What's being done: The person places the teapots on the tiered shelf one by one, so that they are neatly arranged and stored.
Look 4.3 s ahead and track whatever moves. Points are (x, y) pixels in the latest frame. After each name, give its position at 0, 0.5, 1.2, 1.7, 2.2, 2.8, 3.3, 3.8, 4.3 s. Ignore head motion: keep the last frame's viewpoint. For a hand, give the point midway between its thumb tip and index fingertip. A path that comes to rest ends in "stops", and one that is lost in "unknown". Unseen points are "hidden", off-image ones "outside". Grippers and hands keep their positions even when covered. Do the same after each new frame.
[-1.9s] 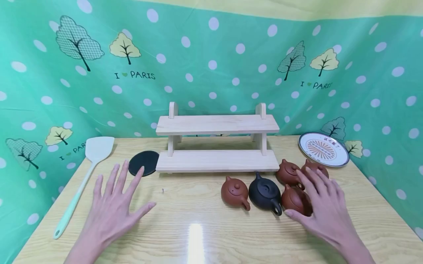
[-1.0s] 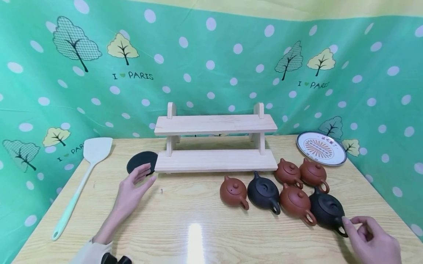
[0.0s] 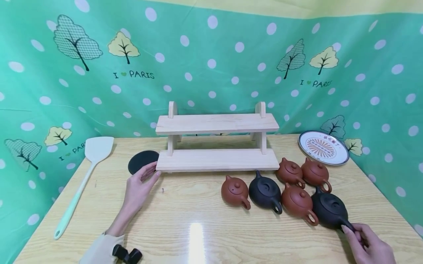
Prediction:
black clay teapot: (330, 210) (332, 211) (338, 202) (329, 189) (312, 182) (293, 172) (280, 164) (270, 158) (260, 151)
right hand: (350, 230) (354, 232) (363, 227) (353, 212) (335, 202) (316, 191) (300, 180) (289, 174) (279, 165)

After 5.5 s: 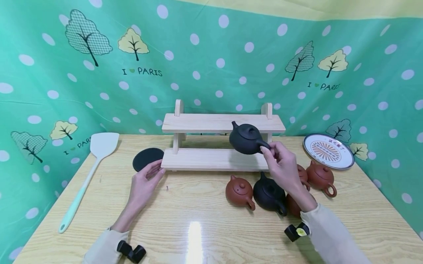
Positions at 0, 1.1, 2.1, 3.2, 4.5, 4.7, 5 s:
black clay teapot: (247, 139) (226, 127) (209, 120) (203, 117) stops
right hand: (262, 149) (239, 136) (220, 127) (211, 123) (247, 159) (249, 171) (251, 183)

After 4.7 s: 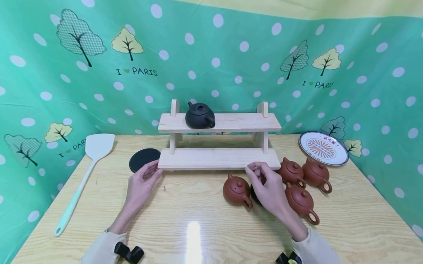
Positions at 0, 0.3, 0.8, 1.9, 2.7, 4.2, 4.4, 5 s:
reddish-brown clay teapot: (236, 190) (236, 190) (236, 190) (237, 189) (235, 191) (240, 136) (239, 132) (234, 123)
right hand: (246, 170) (248, 182) (248, 195) (242, 206) (245, 205) (250, 147) (249, 142) (243, 131)

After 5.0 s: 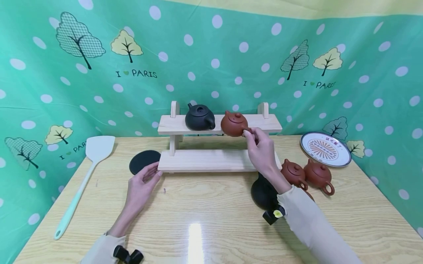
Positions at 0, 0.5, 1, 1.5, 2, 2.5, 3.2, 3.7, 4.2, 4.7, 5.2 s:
reddish-brown clay teapot: (234, 124) (229, 121) (228, 119) stops
right hand: (243, 132) (237, 129) (234, 126) (234, 125) (232, 124) (233, 124) (243, 130) (251, 145) (259, 160) (266, 172) (274, 181)

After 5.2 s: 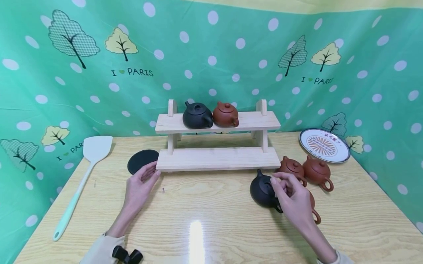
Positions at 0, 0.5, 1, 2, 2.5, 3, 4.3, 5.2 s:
black clay teapot: (264, 191) (264, 191) (264, 191) (266, 189) (265, 189) (265, 188) (266, 183) (265, 171)
right hand: (272, 179) (277, 189) (279, 197) (277, 204) (275, 207) (275, 207) (279, 202) (280, 190)

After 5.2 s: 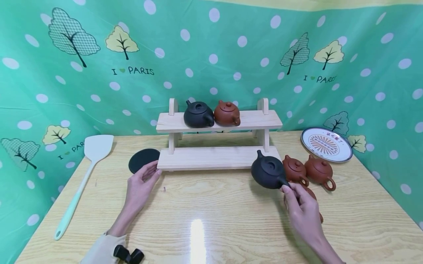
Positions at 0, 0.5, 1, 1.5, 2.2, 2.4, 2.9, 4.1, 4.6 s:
black clay teapot: (268, 172) (268, 163) (268, 153) (267, 144) (264, 133) (264, 130) (261, 124) (256, 116) (254, 115)
right hand: (282, 190) (282, 181) (281, 170) (280, 160) (277, 147) (277, 144) (273, 135) (266, 124) (263, 121)

